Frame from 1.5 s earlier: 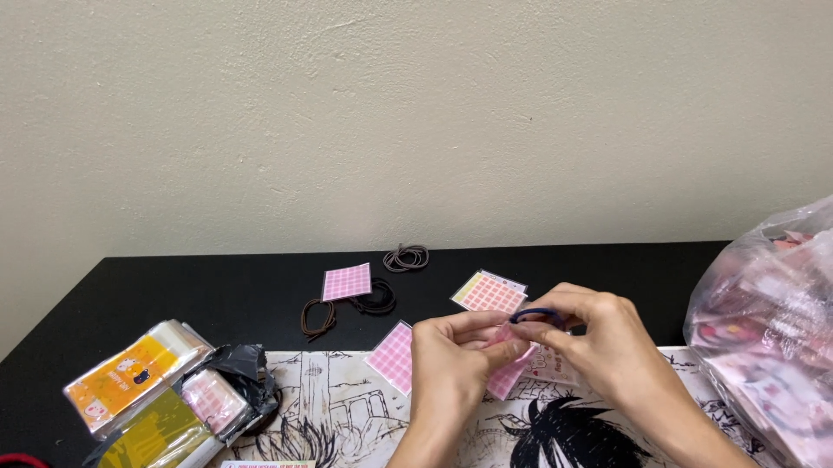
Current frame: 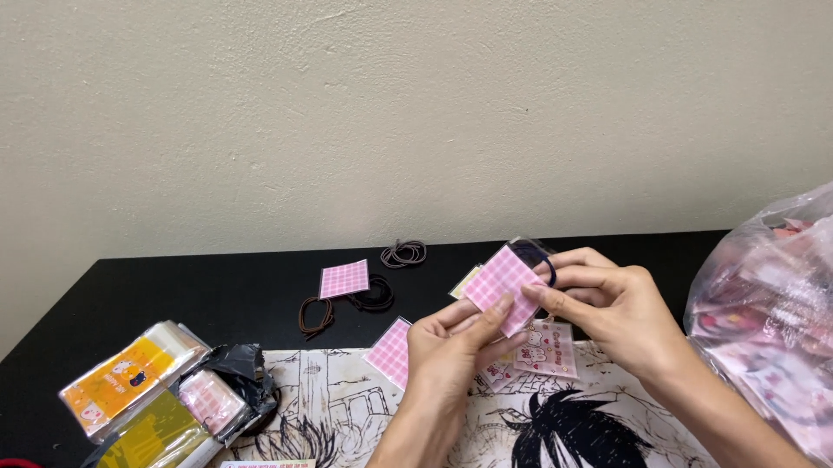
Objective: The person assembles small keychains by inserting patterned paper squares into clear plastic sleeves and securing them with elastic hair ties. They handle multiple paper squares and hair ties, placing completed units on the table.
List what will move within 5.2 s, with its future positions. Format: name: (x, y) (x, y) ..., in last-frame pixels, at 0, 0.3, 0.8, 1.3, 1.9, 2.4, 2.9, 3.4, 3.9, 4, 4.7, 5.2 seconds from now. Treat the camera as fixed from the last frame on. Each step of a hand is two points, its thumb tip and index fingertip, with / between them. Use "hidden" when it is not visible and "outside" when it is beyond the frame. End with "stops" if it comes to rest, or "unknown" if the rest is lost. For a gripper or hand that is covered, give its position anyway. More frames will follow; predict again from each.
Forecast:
pink plaid plastic sleeve: (505, 289) (500, 286) (516, 289) (520, 292) (522, 293) (526, 293) (531, 295) (533, 294) (528, 289) (509, 279) (518, 327) (510, 311)
left hand: (513, 309)/(506, 294) (506, 300)/(503, 292) (519, 308)/(520, 300) (519, 304)/(522, 293) (523, 304)/(527, 298) (523, 301)/(530, 293) (516, 295)/(531, 295) (523, 300)/(531, 288) (513, 294)/(525, 286) (500, 287)/(514, 284) (527, 315)/(529, 300) (509, 305)/(519, 293)
right hand: (536, 298)/(526, 283) (531, 310)/(517, 295) (516, 328)/(491, 315) (522, 338)/(497, 322) (530, 330)/(503, 319) (528, 337)/(499, 320) (544, 351)/(503, 323) (543, 323)/(504, 306) (530, 314)/(502, 295) (536, 302)/(513, 283) (541, 300)/(527, 262) (553, 279)/(540, 280)

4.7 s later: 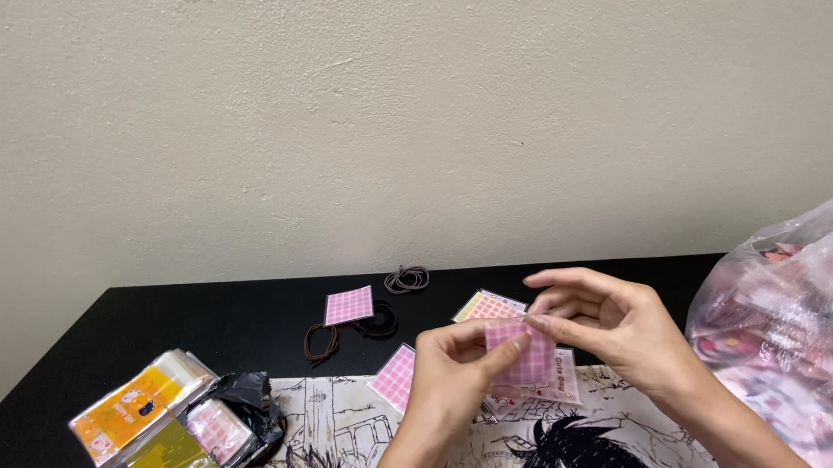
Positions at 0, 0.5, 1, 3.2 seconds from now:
pink plaid plastic sleeve: (519, 352) (512, 337) (517, 328) outside
left hand: (528, 340)/(529, 325) (510, 331)/(520, 319) (522, 333)/(525, 308) (500, 356)/(485, 342)
right hand: (541, 326)/(526, 288) (553, 304)/(540, 305) (551, 303)/(543, 307) outside

